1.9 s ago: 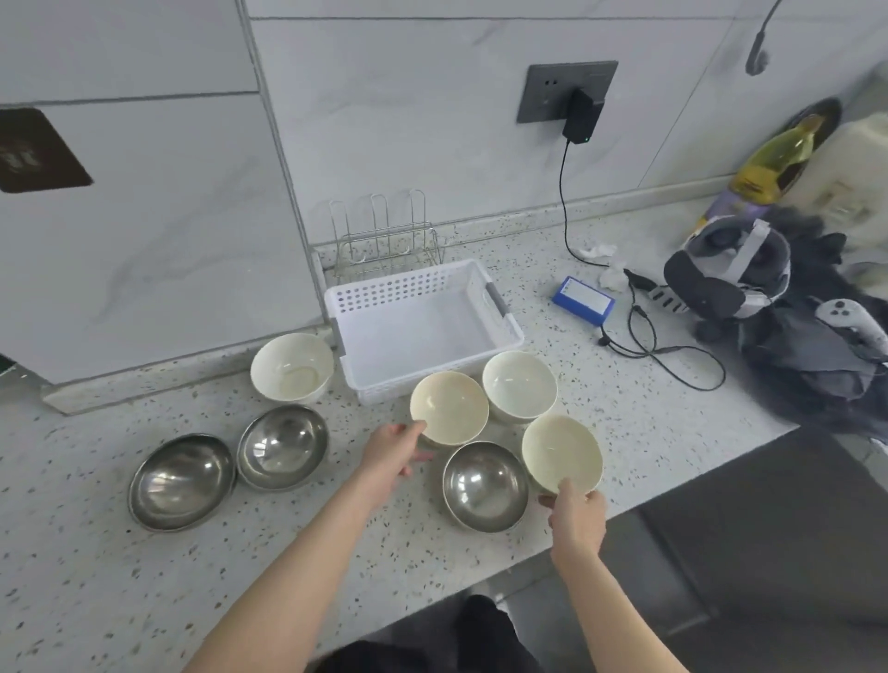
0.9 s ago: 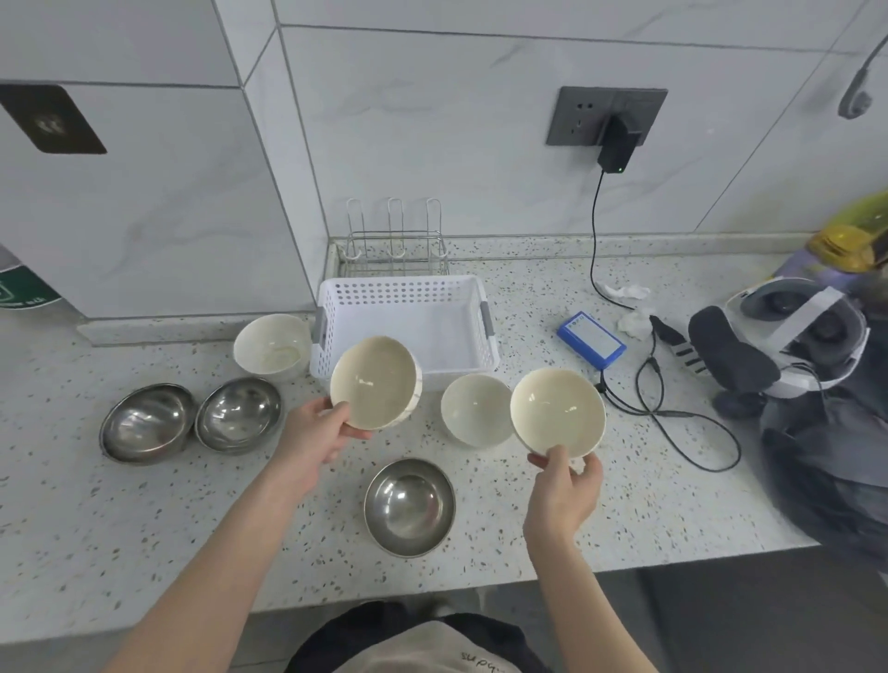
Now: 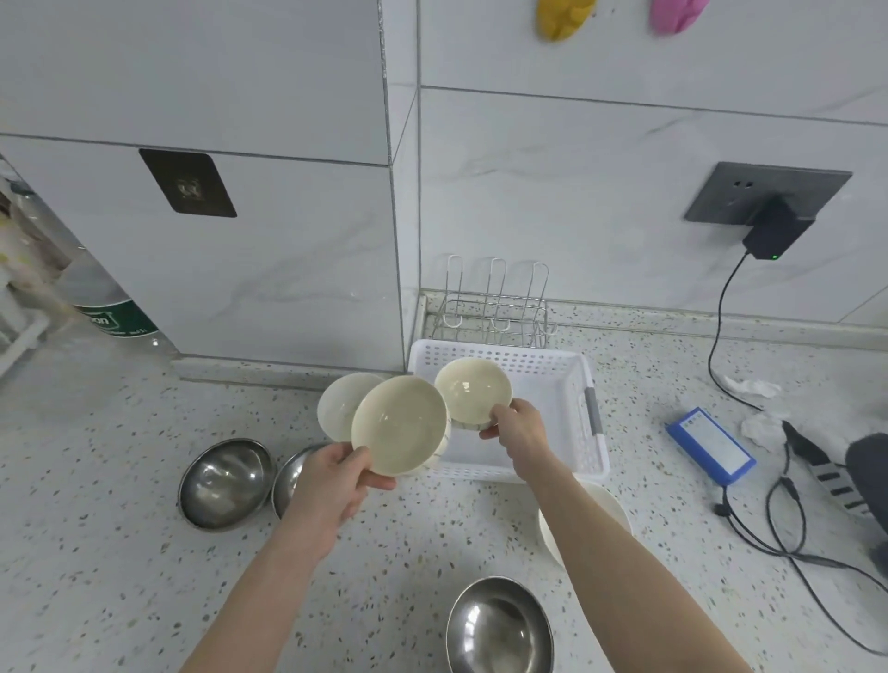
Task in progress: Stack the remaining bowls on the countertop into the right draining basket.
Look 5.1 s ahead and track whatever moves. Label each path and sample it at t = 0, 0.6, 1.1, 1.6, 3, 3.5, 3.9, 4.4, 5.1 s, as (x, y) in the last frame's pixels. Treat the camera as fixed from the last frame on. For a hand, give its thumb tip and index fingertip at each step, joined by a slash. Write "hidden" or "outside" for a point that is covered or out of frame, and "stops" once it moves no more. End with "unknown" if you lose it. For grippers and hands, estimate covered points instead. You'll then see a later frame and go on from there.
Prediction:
cream bowl with grid pattern: (401, 425) (389, 394) (416, 393) (453, 370) stops
cream bowl with grid pattern: (473, 391) (457, 387) (463, 379) hidden (456, 409) stops
white bowl with ring mark: (344, 404) (344, 404) (344, 404) (344, 404) (360, 412) (339, 387) (358, 413) (388, 442) (415, 400)
white ceramic bowl: (586, 522) (586, 522) (586, 522) (586, 522) (586, 522) (586, 522) (586, 522) (597, 547) (604, 423)
left hand: (365, 462)/(378, 454) (357, 429)/(362, 416) (382, 416)/(384, 400) (422, 385)/(424, 376) (323, 421)/(325, 425) (306, 413)/(308, 410) (329, 453)/(334, 458) (360, 482)/(366, 480) (389, 434)/(396, 436)
right hand: (499, 416)/(492, 413) (476, 415)/(474, 406) (472, 392)/(481, 401) (487, 386)/(484, 375) (482, 383)/(490, 384) (534, 415)/(539, 407) (638, 531)/(649, 534) (626, 589)/(609, 598) (629, 464)/(610, 471)

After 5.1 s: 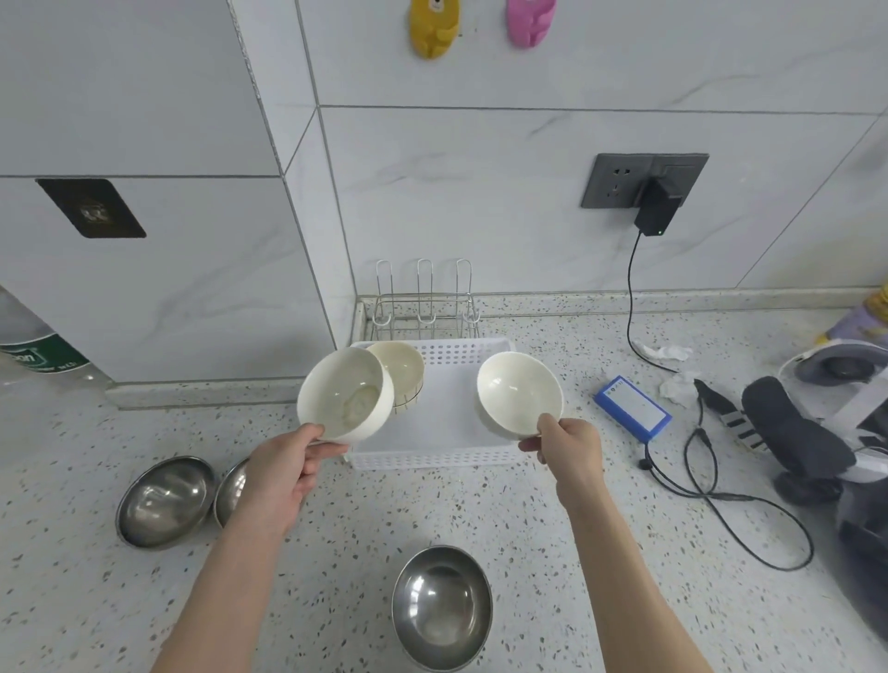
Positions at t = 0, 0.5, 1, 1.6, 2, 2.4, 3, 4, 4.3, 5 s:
white bowl with ring mark: (346, 395) (355, 377) (362, 374) (402, 373) (454, 353) (480, 351) (472, 367) stops
white ceramic bowl: (519, 394) (466, 377) (468, 380) (473, 378) (471, 389) (469, 400) stops
left hand: (320, 430)/(328, 430) (335, 413)/(344, 411) (341, 408)/(346, 404) (376, 402)/(381, 403) (425, 380)/(431, 385) (449, 361)/(447, 366) (445, 373)/(438, 359) (322, 491)/(329, 489) (225, 549)/(235, 549) (152, 538)/(140, 523)
right hand: (545, 429)/(529, 437) (488, 396)/(477, 407) (488, 401)/(480, 407) (495, 395)/(489, 406) (486, 360)/(487, 359) (503, 370)/(503, 361) (497, 376)/(496, 372) (461, 425)/(453, 412) (359, 486)/(354, 474) (279, 521)/(296, 493)

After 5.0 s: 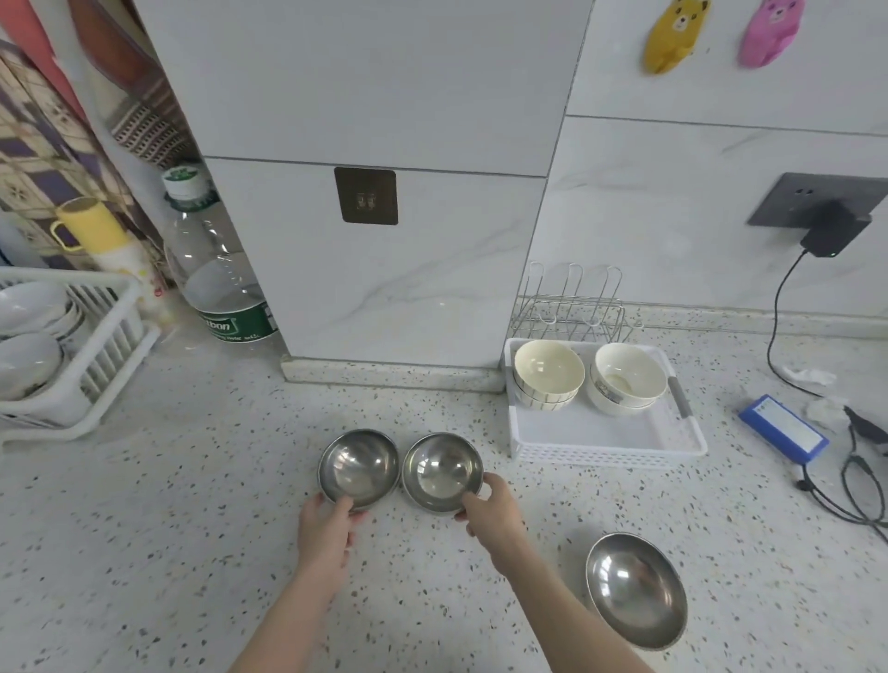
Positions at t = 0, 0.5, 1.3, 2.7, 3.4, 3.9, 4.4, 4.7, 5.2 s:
stainless steel bowl: (359, 468) (404, 437) (519, 427) (584, 429) (610, 423) (593, 419) (590, 420) (585, 417) (604, 430)
stainless steel bowl: (443, 472) (499, 441) (625, 416) (644, 426) (702, 430) stops
left hand: (348, 501)/(326, 487) (388, 467)/(372, 452) (495, 456)/(482, 441) (543, 442)/(536, 431) (553, 429)/(555, 437) (546, 392)/(536, 403) (558, 402)/(537, 404) (549, 411)/(536, 411) (550, 415)/(547, 418)
right hand: (469, 498)/(473, 475) (526, 471)/(527, 450) (659, 432)/(664, 397) (677, 421)/(675, 397) (631, 437)/(618, 408) (602, 408)/(603, 409) (582, 414)/(590, 415) (576, 419)/(585, 421) (626, 432)/(620, 408)

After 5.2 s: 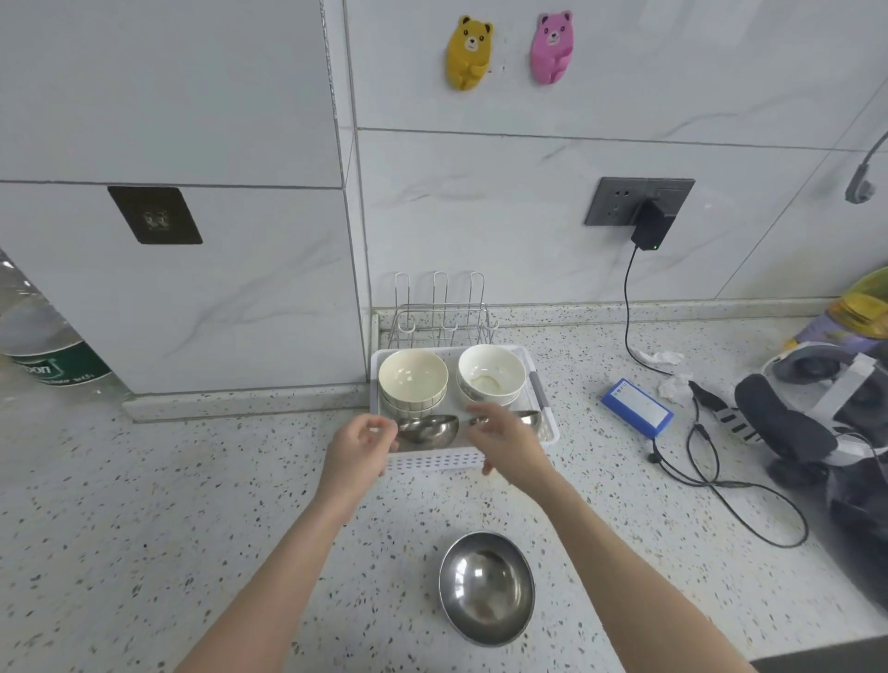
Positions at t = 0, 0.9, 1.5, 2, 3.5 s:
stainless steel bowl: (486, 587) (480, 531) (450, 436) (445, 380) (420, 405)
left hand: (393, 422)/(393, 425) (443, 551)/(446, 539) (414, 451)/(420, 455) (385, 363)/(384, 369) (409, 399)/(395, 389)
right hand: (470, 430)/(469, 407) (543, 524)/(533, 509) (487, 460)/(486, 421) (475, 379)/(486, 375) (435, 384)/(448, 393)

